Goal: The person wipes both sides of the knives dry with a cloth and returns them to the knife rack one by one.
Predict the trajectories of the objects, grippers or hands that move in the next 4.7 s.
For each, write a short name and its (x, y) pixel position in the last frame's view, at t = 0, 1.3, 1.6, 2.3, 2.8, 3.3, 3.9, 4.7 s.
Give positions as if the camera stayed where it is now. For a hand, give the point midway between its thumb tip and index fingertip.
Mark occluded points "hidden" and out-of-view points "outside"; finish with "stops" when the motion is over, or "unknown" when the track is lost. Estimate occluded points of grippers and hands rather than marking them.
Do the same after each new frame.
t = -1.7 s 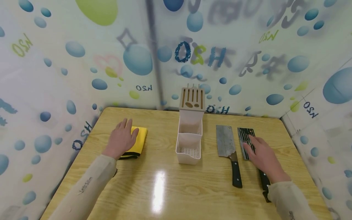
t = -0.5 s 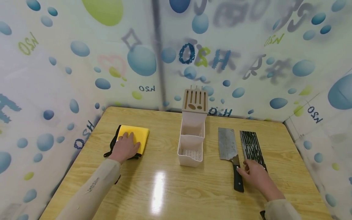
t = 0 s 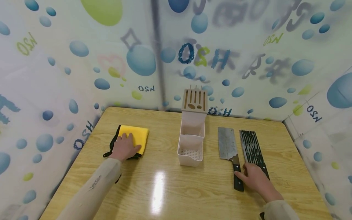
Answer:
yellow cloth with black trim: (132, 140) (135, 139) (136, 139) (138, 138) (139, 136) (141, 128) (147, 122) (159, 103)
plain steel cleaver with black handle: (232, 155) (231, 154) (231, 153) (227, 149) (226, 144) (228, 132) (226, 124) (219, 116)
left hand: (132, 141) (134, 146) (134, 147) (133, 147) (133, 143) (134, 135) (139, 126) (153, 110)
right hand: (236, 173) (234, 172) (234, 171) (233, 162) (229, 156) (233, 146) (231, 139) (224, 133)

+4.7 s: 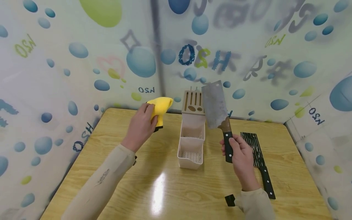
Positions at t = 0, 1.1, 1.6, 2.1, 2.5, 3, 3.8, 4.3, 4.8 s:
yellow cloth with black trim: (158, 108) (180, 109) (179, 110) (178, 108) (177, 109) (178, 112) stops
plain steel cleaver with black handle: (220, 118) (199, 123) (197, 122) (198, 123) (198, 124) (203, 122) (203, 117) (195, 110) (196, 126)
left hand: (153, 112) (175, 110) (184, 114) (184, 115) (187, 118) (187, 124) (184, 127) (185, 125) (185, 122)
right hand: (225, 136) (204, 140) (201, 140) (201, 139) (200, 139) (202, 137) (207, 135) (200, 137) (198, 139)

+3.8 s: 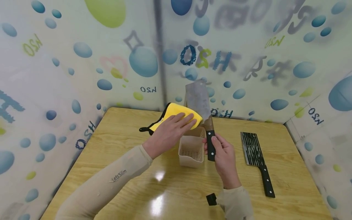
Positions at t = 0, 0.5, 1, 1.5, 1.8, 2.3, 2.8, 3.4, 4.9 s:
yellow cloth with black trim: (176, 114) (179, 113) (178, 113) (175, 108) (175, 102) (174, 96) (172, 91) (176, 98) (180, 111)
plain steel cleaver with black handle: (204, 116) (196, 108) (197, 124) (194, 122) (193, 122) (193, 123) (193, 123) (194, 123) (196, 106)
left hand: (185, 125) (186, 123) (186, 120) (183, 114) (183, 107) (182, 99) (181, 94) (186, 104) (191, 122)
right hand: (207, 133) (201, 135) (199, 137) (198, 137) (198, 138) (198, 138) (198, 140) (199, 138) (202, 135)

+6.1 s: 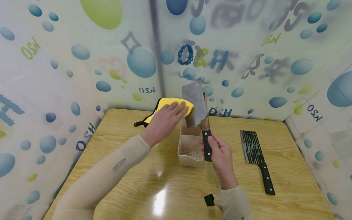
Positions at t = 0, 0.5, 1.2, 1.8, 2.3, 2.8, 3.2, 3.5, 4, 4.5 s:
yellow cloth with black trim: (171, 106) (167, 100) (169, 96) (175, 100) (178, 106) (181, 110) (182, 112) (183, 114) (187, 119) (187, 120)
plain steel cleaver with black handle: (200, 117) (197, 118) (197, 119) (198, 117) (199, 118) (195, 101) (196, 102) (196, 103) (198, 106) (198, 107)
left hand: (179, 112) (176, 103) (177, 99) (184, 105) (188, 112) (192, 116) (193, 121) (194, 122) (198, 129) (199, 132)

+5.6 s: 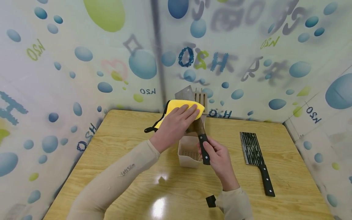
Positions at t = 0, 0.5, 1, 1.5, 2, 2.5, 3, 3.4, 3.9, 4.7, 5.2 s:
yellow cloth with black trim: (181, 109) (176, 103) (171, 96) (166, 93) (167, 95) (172, 101) (175, 107) (177, 108) (181, 111) (184, 118) (183, 118)
plain steel cleaver with black handle: (197, 123) (194, 123) (193, 124) (192, 123) (192, 123) (194, 122) (196, 121) (197, 122) (190, 99) (191, 104) (191, 104)
left hand: (191, 116) (184, 107) (180, 100) (174, 96) (175, 99) (180, 106) (183, 112) (187, 114) (192, 121) (195, 130) (194, 129)

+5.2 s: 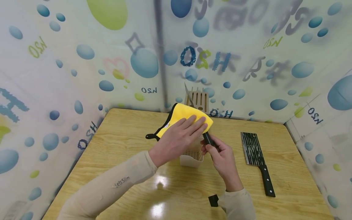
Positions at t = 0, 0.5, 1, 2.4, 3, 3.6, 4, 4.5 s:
yellow cloth with black trim: (185, 117) (183, 113) (178, 109) (164, 104) (173, 114) (173, 116) (176, 120) (179, 122)
plain steel cleaver with black handle: (193, 103) (190, 102) (199, 125) (196, 121) (200, 120) (200, 120) (197, 115) (196, 115)
left hand: (196, 129) (192, 125) (188, 117) (172, 110) (183, 123) (184, 128) (186, 132) (190, 134)

